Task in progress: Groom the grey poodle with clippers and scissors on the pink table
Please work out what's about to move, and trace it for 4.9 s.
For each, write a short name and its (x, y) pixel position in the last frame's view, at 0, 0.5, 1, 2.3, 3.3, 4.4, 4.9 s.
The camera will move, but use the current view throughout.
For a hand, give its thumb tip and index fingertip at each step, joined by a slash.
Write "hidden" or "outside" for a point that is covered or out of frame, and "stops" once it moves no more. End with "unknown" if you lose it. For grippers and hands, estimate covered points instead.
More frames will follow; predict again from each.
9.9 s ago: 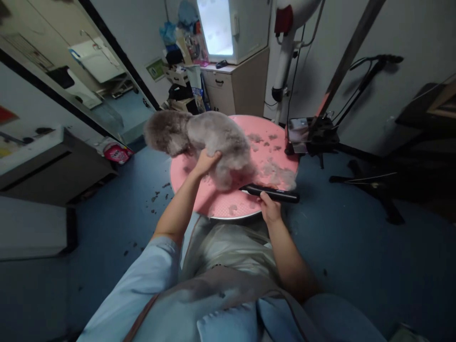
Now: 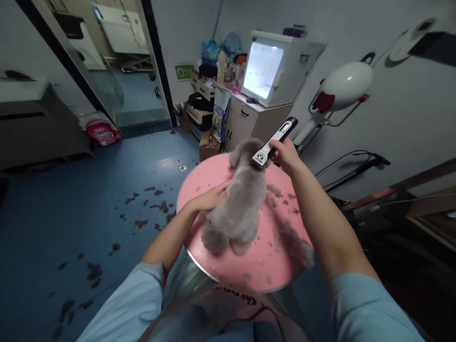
black and white hair clipper: (275, 142) (249, 148) (246, 143) (286, 174) (264, 164) (246, 203) (268, 190)
left hand: (232, 191)/(238, 181) (236, 221)/(240, 192) (237, 229)/(231, 189) (227, 199)/(223, 208) (227, 209)/(224, 212) unknown
right hand: (267, 142)/(273, 141) (244, 149)/(249, 147) (234, 150)/(239, 149) (280, 176)/(275, 169) (258, 159)/(263, 163) (232, 211)/(242, 192) (246, 218)/(255, 201)

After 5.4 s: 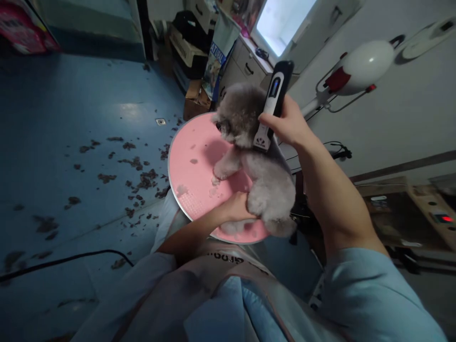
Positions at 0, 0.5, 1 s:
black and white hair clipper: (273, 105) (244, 135) (248, 143)
right hand: (263, 113)/(269, 110) (240, 146)/(243, 133) (247, 140)/(249, 127)

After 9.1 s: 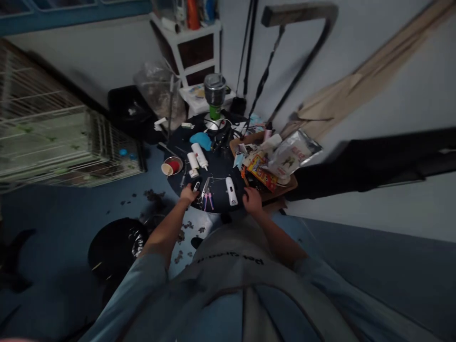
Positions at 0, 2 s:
left hand: (199, 192)/(193, 186) (234, 212)/(233, 211)
right hand: (244, 194)/(244, 188) (243, 178)/(243, 179)

